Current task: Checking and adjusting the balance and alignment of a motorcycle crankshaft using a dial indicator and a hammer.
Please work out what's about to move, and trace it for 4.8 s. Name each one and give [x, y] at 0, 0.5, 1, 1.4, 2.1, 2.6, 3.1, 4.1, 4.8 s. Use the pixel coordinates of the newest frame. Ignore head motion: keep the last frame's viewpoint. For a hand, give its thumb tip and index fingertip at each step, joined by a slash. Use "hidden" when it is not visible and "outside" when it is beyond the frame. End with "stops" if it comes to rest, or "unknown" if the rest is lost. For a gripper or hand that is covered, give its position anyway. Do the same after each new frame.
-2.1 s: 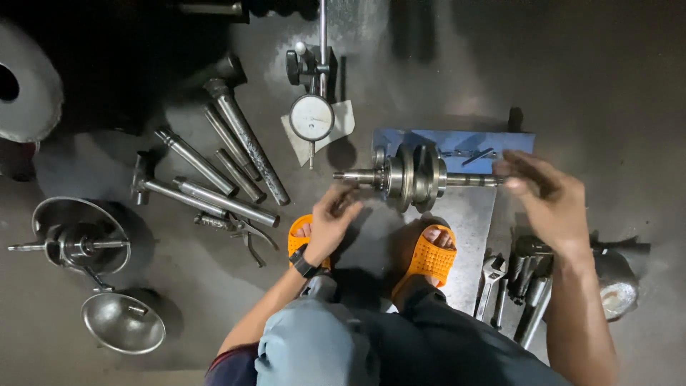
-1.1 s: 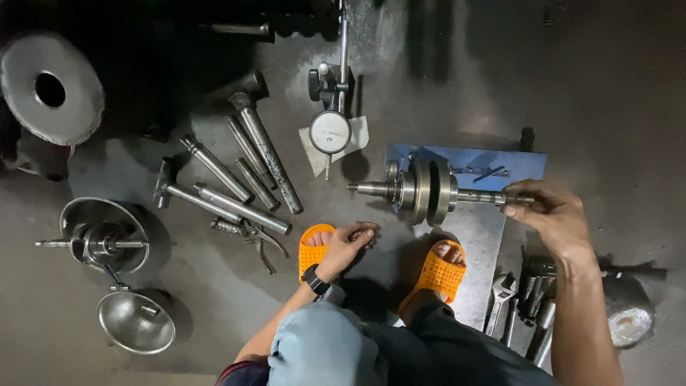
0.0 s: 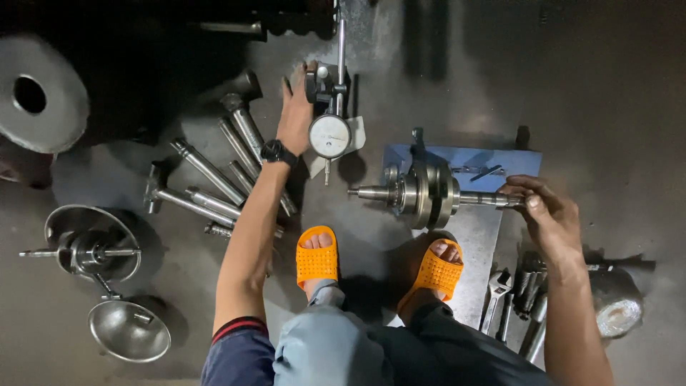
steel crankshaft with connecting rod: [427, 195] [429, 197] [429, 198] [426, 202] [426, 201] [425, 203] [422, 210] [423, 206] [424, 203]
dial indicator on magnetic base: [330, 118] [363, 122] [383, 128] [381, 129] stops
left hand: [339, 111]/[322, 67] [359, 98]/[342, 52] [370, 110]/[362, 54] [372, 106]/[361, 56] [380, 108]/[358, 57] [382, 108]/[357, 55] [363, 111]/[361, 56] [380, 107]/[361, 58] [371, 109]/[359, 56]
right hand: [529, 203]/[511, 184] [524, 198]/[506, 187] [524, 196]/[502, 192] [514, 202]/[506, 199] [515, 202]/[510, 214] [512, 209]/[506, 206] [514, 218]/[515, 208] [508, 211]/[505, 207] [518, 209]/[507, 204]

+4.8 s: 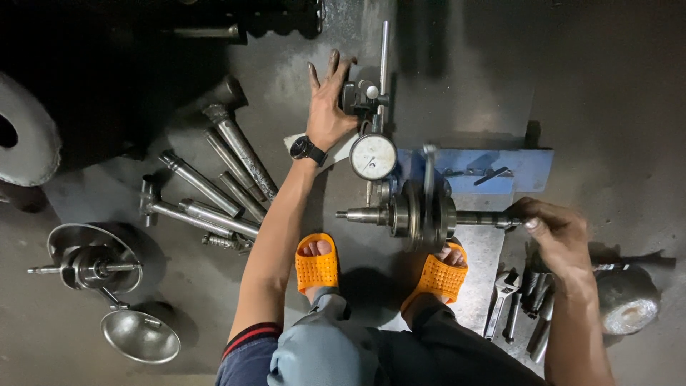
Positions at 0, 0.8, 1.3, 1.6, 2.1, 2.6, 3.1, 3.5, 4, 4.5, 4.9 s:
steel crankshaft with connecting rod: [423, 217] [423, 215] [424, 216] [425, 212] [425, 212] [425, 214] [425, 214] [425, 213] [425, 215] [460, 326] [621, 348]
left hand: [366, 113]/[349, 58] [370, 113]/[349, 58] [361, 135]/[336, 82] [348, 212]/[344, 197] [362, 236]/[365, 229] [367, 235]/[371, 226] [368, 236]/[371, 226] [369, 233]/[373, 225] [376, 222]/[374, 223] [408, 267]/[445, 267] outside
right hand: [524, 228]/[513, 218] [539, 219]/[529, 206] [512, 233]/[514, 209] [546, 219]/[530, 206] [512, 229]/[515, 216] [523, 229]/[516, 199] [516, 239]/[513, 222] [518, 228]/[519, 202] [492, 236]/[496, 214] [478, 317]/[468, 296] [551, 341]/[604, 275]

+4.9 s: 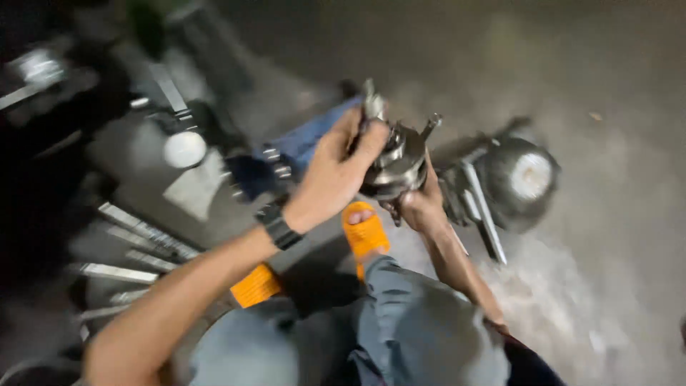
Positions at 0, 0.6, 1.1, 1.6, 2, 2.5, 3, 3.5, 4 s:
steel crankshaft with connecting rod: [392, 163] [643, 166] [541, 160] [274, 193] [244, 178] [247, 172] [250, 172] [276, 175] [278, 176]
right hand: [385, 200]/[404, 137] [601, 165]/[677, 164] [525, 172]/[550, 151] [338, 201]/[324, 176] [274, 167]/[264, 162] [273, 157]/[264, 154] [298, 145]/[297, 129] [324, 140]/[329, 143] [330, 151]/[329, 136]

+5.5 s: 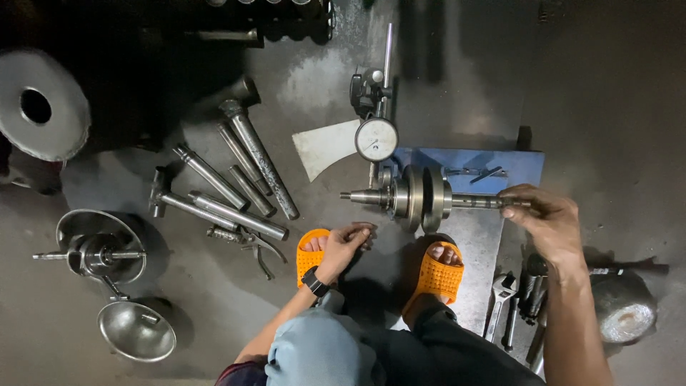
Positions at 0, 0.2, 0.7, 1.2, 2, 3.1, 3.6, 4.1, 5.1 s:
steel crankshaft with connecting rod: [421, 198] [420, 199] [420, 198] [420, 198] [415, 197] hidden [160, 285] [36, 94] [44, 101]
left hand: [367, 233]/[373, 227] [367, 232]/[373, 226] [367, 232]/[373, 226] [366, 233]/[372, 226] [378, 201]/[373, 214] [282, 312]/[339, 263] [208, 246]/[193, 232] [209, 341]/[216, 334] [329, 140]/[329, 102]
right hand: [504, 214]/[504, 201] [500, 217]/[505, 188] [537, 199]/[515, 185] [535, 197]/[513, 185] [420, 210]/[426, 181] unknown

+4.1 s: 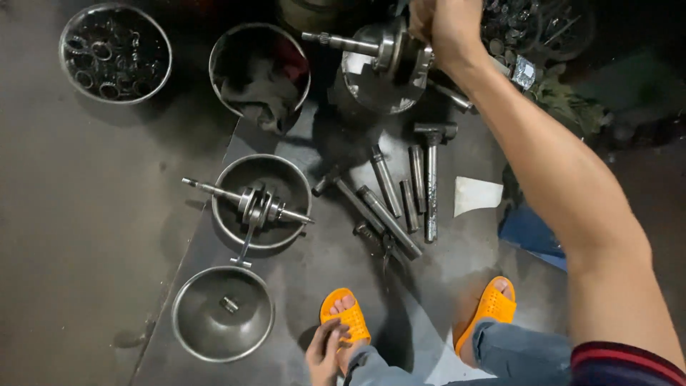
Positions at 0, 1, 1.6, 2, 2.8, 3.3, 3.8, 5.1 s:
steel crankshaft with connecting rod: [399, 51] [366, 55] stops
dial indicator on magnetic base: [536, 179] [536, 179] [546, 170] [559, 150] [578, 144] stops
white sheet piece: [531, 179] [531, 179] [531, 179] [531, 179] [531, 179] [529, 190] [559, 273] [604, 192]
blue truing stand with rollers: [533, 236] [533, 236] [533, 236] [533, 236] [533, 236] [533, 236] [533, 236] [535, 209]
left hand: [336, 329]/[339, 324] [514, 178]/[524, 154] [562, 150]/[555, 142] [559, 122]/[566, 122] [528, 140]/[522, 151] [490, 213]/[505, 182] [553, 277]/[506, 258] [553, 196]/[563, 184]
right hand: outside/[454, 22] [515, 297]/[513, 296] [526, 286]/[522, 288] [511, 284]/[510, 286] [509, 276]/[504, 280] [503, 268]/[499, 269] [514, 315]/[519, 314] [564, 234]/[577, 198]

